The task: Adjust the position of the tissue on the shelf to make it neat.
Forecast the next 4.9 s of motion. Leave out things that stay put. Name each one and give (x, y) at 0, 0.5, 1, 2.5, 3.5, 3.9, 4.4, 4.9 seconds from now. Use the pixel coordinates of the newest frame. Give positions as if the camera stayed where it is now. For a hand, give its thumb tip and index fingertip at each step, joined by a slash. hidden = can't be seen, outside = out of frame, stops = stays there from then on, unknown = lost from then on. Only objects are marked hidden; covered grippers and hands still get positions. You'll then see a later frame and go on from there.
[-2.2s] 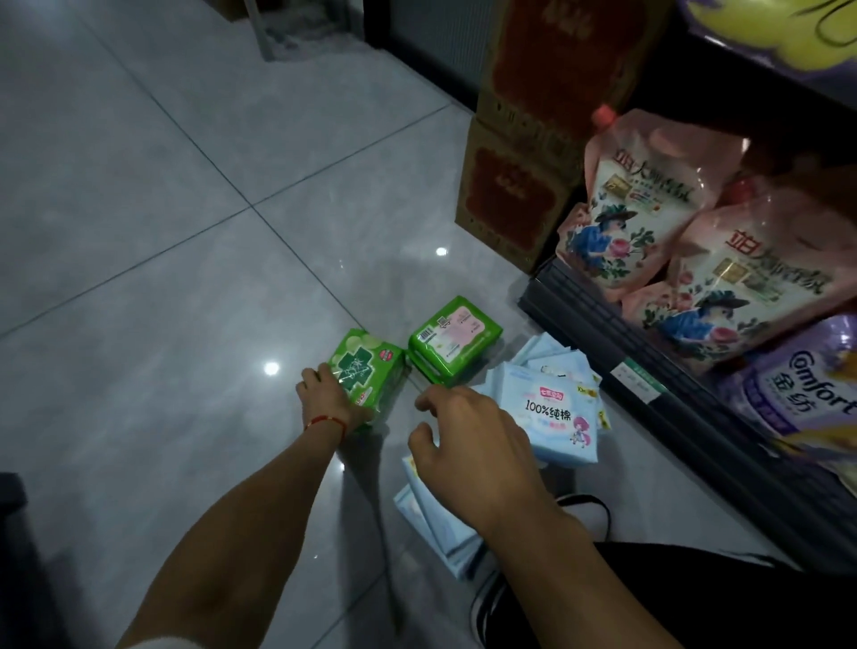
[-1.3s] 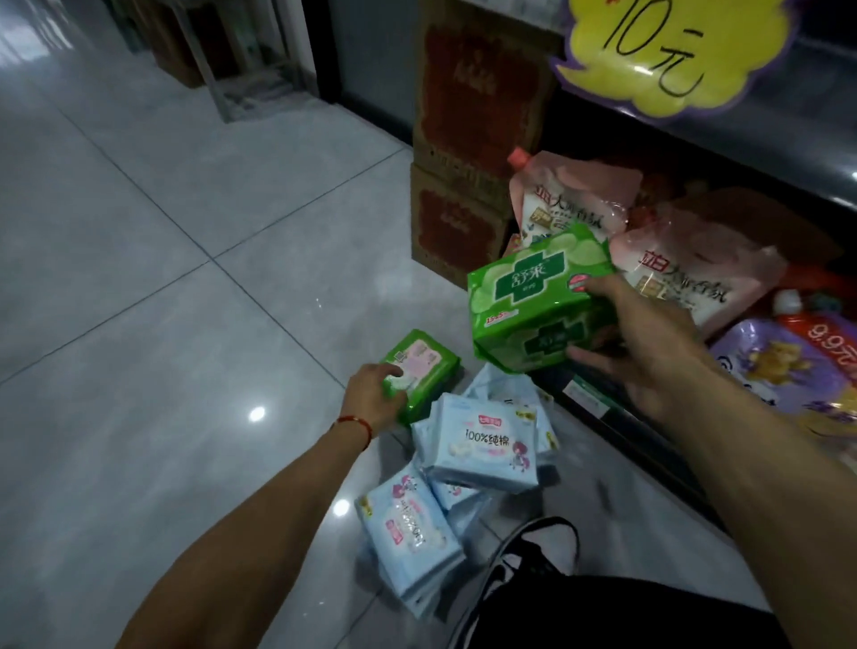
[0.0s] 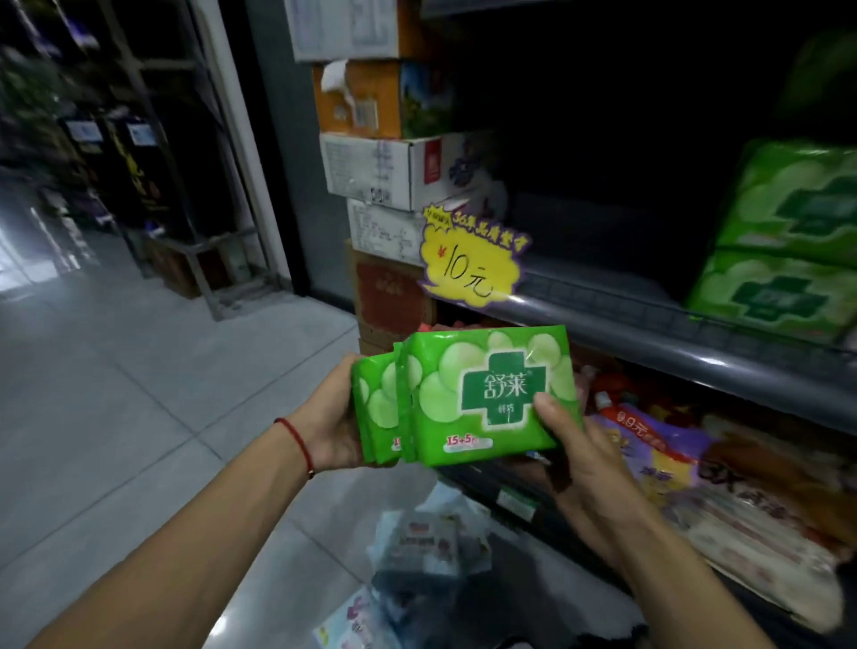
green tissue pack: (493, 395) outside outside outside outside outside outside outside
green tissue pack: (380, 408) (703, 221) outside hidden hidden hidden hidden hidden
left hand: (397, 358)/(422, 374) (736, 159)/(752, 196) outside/(845, 39) outside/(824, 98) (807, 219)/(766, 165) (813, 213)/(763, 163) (809, 133)/(779, 102) (756, 245)/(735, 196)
right hand: (526, 401)/(510, 391) outside outside outside outside outside outside outside

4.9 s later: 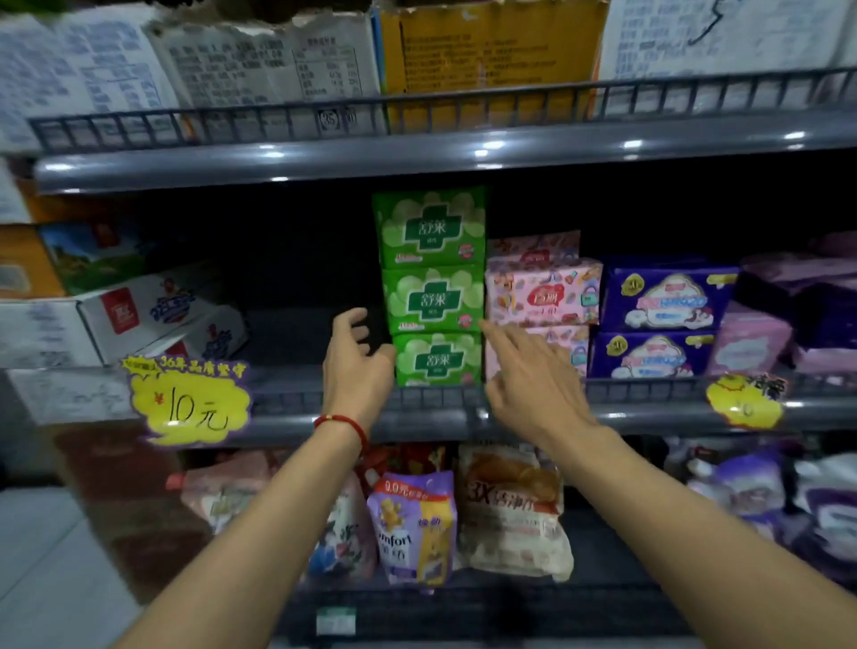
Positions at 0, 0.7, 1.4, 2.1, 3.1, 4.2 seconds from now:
light blue tissue pack: hidden outside outside outside outside (292, 418)
light blue tissue pack: hidden hidden hidden hidden (318, 629) (353, 416)
left hand: (386, 346)/(366, 313) outside (481, 529)/(491, 515) outside outside (290, 402)/(321, 402)
right hand: (492, 381)/(485, 321) outside (512, 546)/(512, 544) outside (318, 630)/(323, 597) (363, 403)/(365, 385)

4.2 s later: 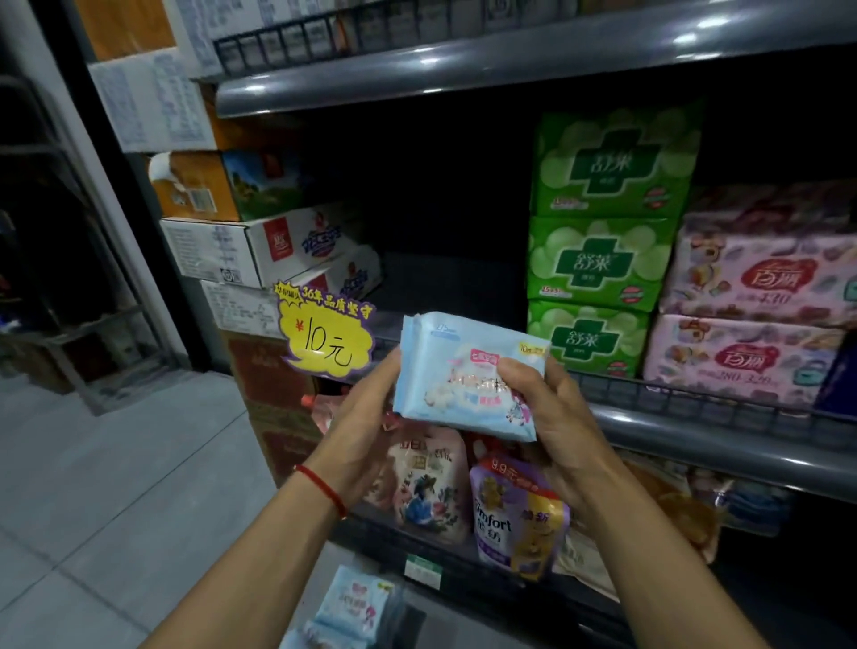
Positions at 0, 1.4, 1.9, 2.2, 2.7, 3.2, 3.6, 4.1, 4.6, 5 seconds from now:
light blue tissue pack: (407, 368) (488, 283) (491, 276) stops
light blue tissue pack: (471, 377) (482, 329) (494, 306) stops
light blue tissue pack: outside outside outside outside outside outside (222, 617) (371, 387) (456, 291) (467, 273)
light blue tissue pack: outside outside outside outside outside (281, 584) (314, 527) (445, 359) (451, 355) (459, 329)
left hand: (407, 351)/(439, 357) (450, 343)/(461, 289) (333, 457)/(343, 428) outside outside outside (242, 552)/(263, 522) (381, 337)/(366, 342) (446, 343)/(414, 275) (451, 317)/(446, 268)
right hand: (486, 370)/(490, 348) (492, 339)/(508, 298) (417, 455)/(404, 441) outside/(302, 620) outside (290, 605)/(308, 567) (354, 538)/(346, 474) (469, 401)/(476, 336) (469, 374)/(504, 287) (468, 341)/(506, 279)

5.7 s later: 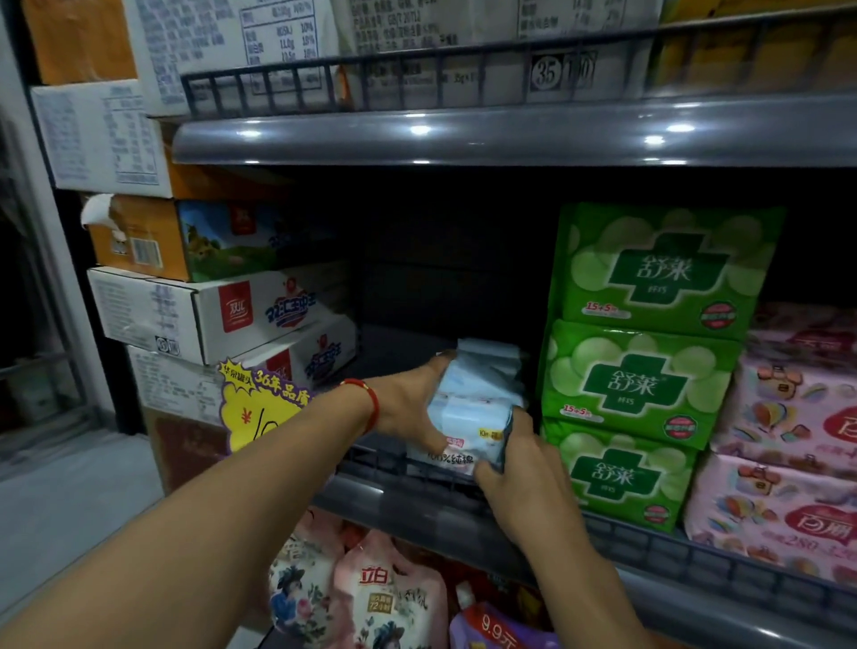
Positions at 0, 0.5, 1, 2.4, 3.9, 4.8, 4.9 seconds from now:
light blue tissue pack: (462, 435) (463, 442) (469, 439) (487, 435) hidden hidden hidden
left hand: (445, 454)/(454, 356) (444, 331)/(454, 351) (447, 330)/(460, 349) (481, 454)/(476, 387) outside outside outside
right hand: (480, 461)/(507, 411) (475, 455)/(518, 394) (486, 449)/(525, 392) (508, 497)/(526, 445) outside outside outside

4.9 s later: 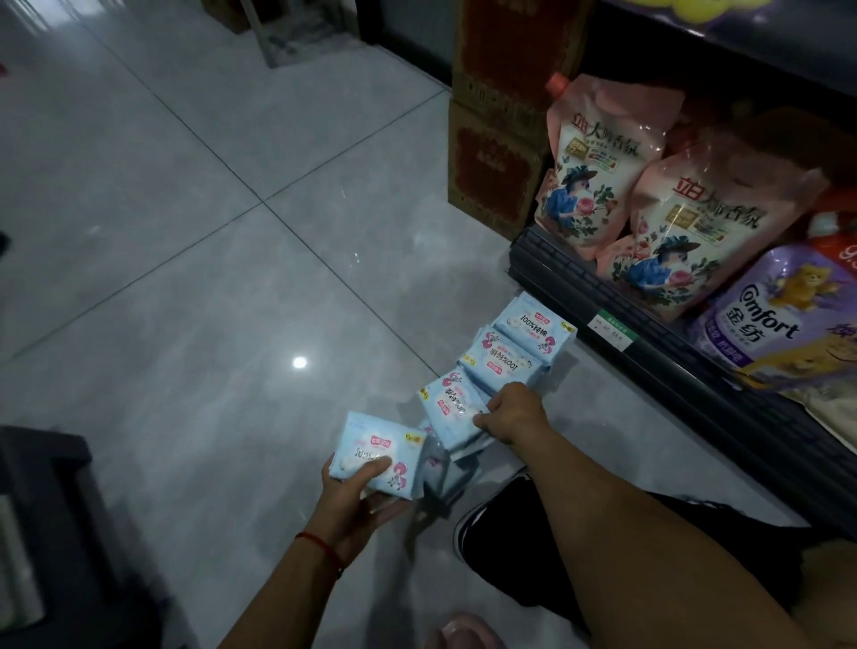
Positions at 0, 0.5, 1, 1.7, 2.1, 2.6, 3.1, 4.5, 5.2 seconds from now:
light blue tissue pack: (380, 455) (378, 395) (548, 209) hidden hidden hidden outside outside outside
light blue tissue pack: (455, 407) (475, 328) (650, 197) outside outside outside outside outside outside
left hand: (393, 467)/(389, 453) (388, 405)/(340, 390) (551, 227)/(529, 196) outside outside outside outside outside outside
right hand: (470, 418)/(492, 409) (486, 356)/(496, 365) (643, 223)/(675, 189) unknown

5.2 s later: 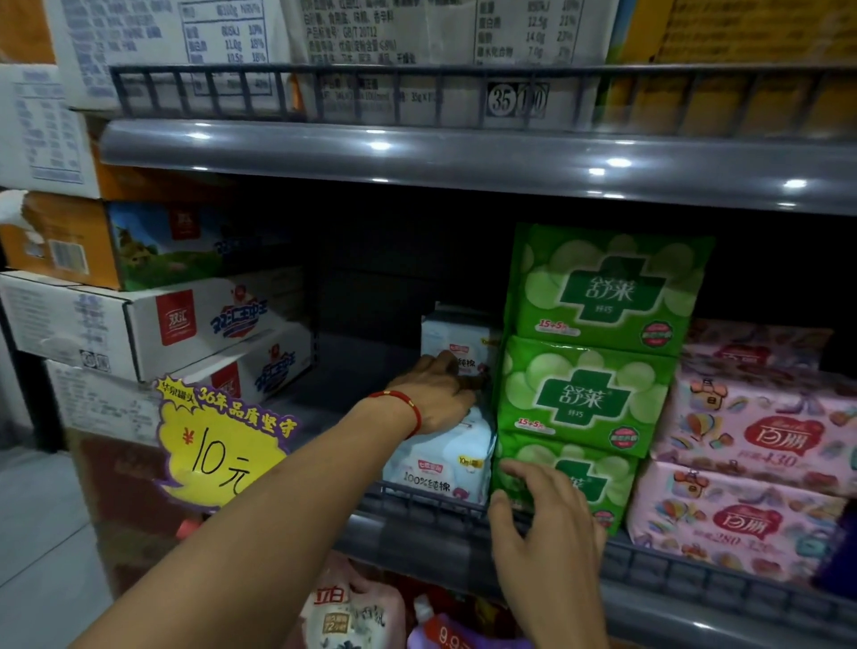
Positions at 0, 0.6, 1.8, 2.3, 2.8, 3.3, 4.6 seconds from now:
light blue tissue pack: (466, 310) (448, 325) hidden hidden hidden hidden hidden
light blue tissue pack: hidden hidden outside outside outside outside (450, 344)
light blue tissue pack: hidden hidden outside outside outside hidden (443, 409)
left hand: (468, 395)/(476, 382) (286, 539)/(329, 494) outside outside outside outside (428, 413)/(413, 355)
right hand: (493, 495)/(495, 462) (353, 574)/(339, 552) outside outside outside outside (459, 436)/(491, 400)

